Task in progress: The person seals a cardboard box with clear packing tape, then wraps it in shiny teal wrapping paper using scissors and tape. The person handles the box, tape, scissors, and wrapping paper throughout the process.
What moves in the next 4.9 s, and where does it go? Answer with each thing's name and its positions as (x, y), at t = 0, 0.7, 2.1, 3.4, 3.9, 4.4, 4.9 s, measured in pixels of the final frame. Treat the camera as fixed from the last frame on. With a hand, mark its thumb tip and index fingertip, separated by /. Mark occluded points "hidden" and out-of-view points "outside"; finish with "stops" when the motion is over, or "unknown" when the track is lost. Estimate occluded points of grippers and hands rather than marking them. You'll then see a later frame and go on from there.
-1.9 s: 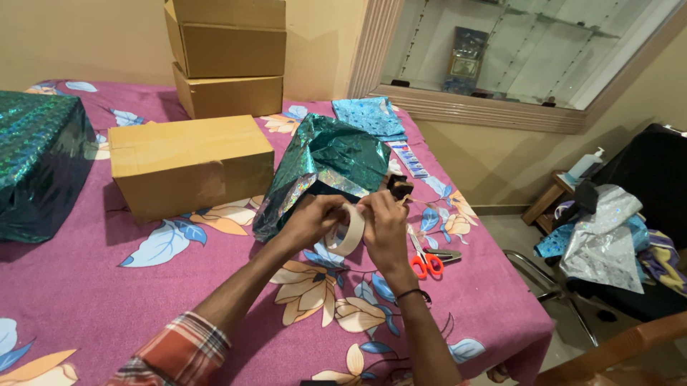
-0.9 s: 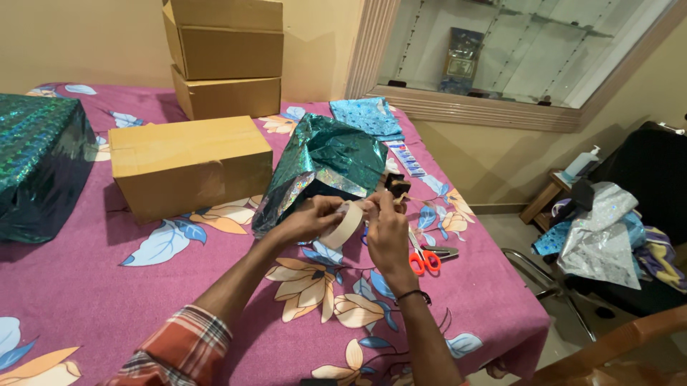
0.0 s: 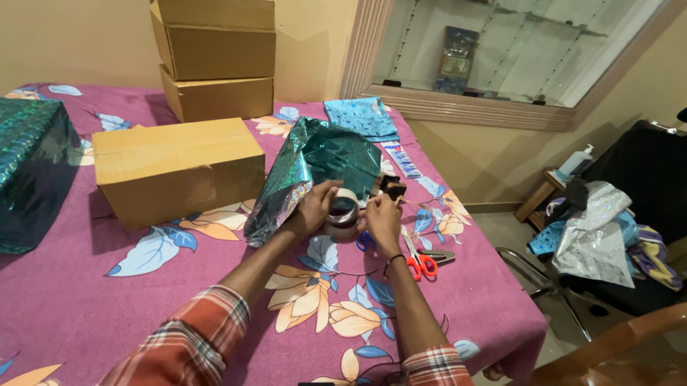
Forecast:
teal and silver wrapping paper sheet: (313, 174) (313, 174) (266, 190) (239, 187) (254, 180) (229, 204) (223, 186)
left hand: (336, 189)/(340, 183) (333, 193)/(334, 191) (245, 197)/(245, 191) (212, 185)/(180, 149) (181, 196)/(162, 178) (141, 180)/(126, 171) (279, 201)/(251, 171)
right hand: (371, 200)/(368, 204) (374, 201)/(370, 201) (304, 199)/(326, 177) (283, 172)/(307, 155) (337, 176)/(346, 172) (313, 172)/(310, 167) (312, 170)/(310, 158)

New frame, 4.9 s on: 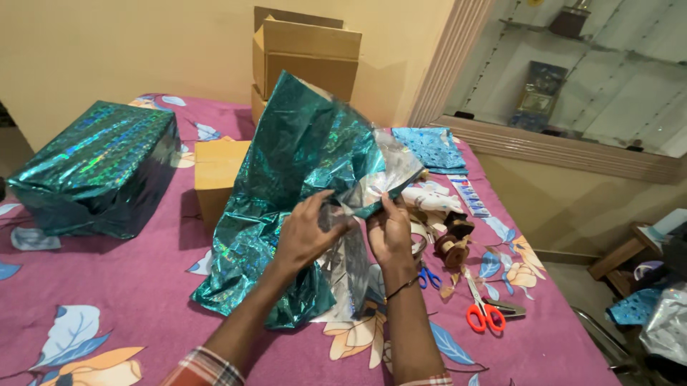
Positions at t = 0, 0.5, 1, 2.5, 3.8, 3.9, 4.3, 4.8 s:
teal and silver wrapping paper sheet: (306, 202) (304, 204) (297, 211) (266, 220) (243, 221) (228, 216) (229, 227) (232, 232)
sealed cardboard box: (220, 177) (220, 177) (220, 177) (220, 177) (220, 177) (220, 177) (220, 177) (314, 176)
left hand: (354, 222)/(330, 189) (341, 221)/(328, 220) (326, 230)/(316, 227) (114, 164)/(105, 159) (235, 233)/(231, 186) (220, 227)/(208, 181) (191, 234)/(165, 196) (216, 234)/(192, 205)
right hand: (384, 194)/(383, 181) (381, 194)/(386, 181) (404, 201)/(409, 197) (383, 197)/(398, 190) (373, 231)/(385, 215) (358, 225)/(376, 204) (336, 182)/(349, 181) (332, 175)/(326, 182)

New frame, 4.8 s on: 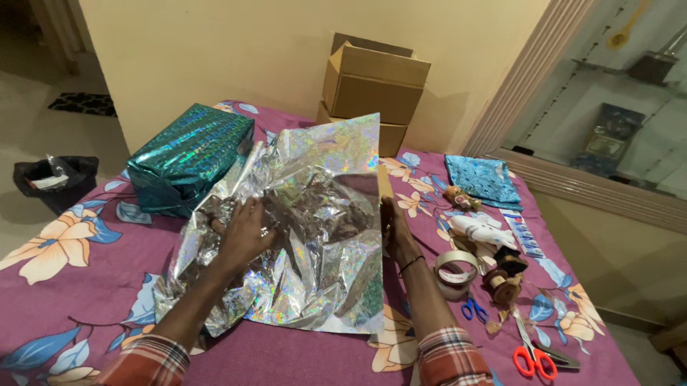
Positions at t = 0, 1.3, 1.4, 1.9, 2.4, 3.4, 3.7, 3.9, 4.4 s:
teal and silver wrapping paper sheet: (290, 234) (315, 222) (311, 224) (312, 232) (313, 242) (291, 235) (298, 241) stops
sealed cardboard box: (384, 191) (491, 159) (495, 165) (408, 189) (389, 215) (379, 210) (368, 210) (364, 214) (343, 216)
left hand: (276, 234)/(259, 204) (329, 235)/(311, 181) (343, 253)/(334, 201) (378, 280)/(376, 236) (310, 252)/(307, 221) (345, 287)/(339, 246) (331, 276)/(330, 245) (314, 264)/(317, 242) (292, 246)/(303, 234)
right hand: (387, 194)/(379, 200) (520, 216)/(509, 205) (520, 228)/(510, 215) (449, 233)/(430, 225) (421, 240)/(424, 255) (408, 238)/(412, 246) (423, 240)/(401, 244) (420, 238)/(389, 252) (381, 244)/(366, 251)

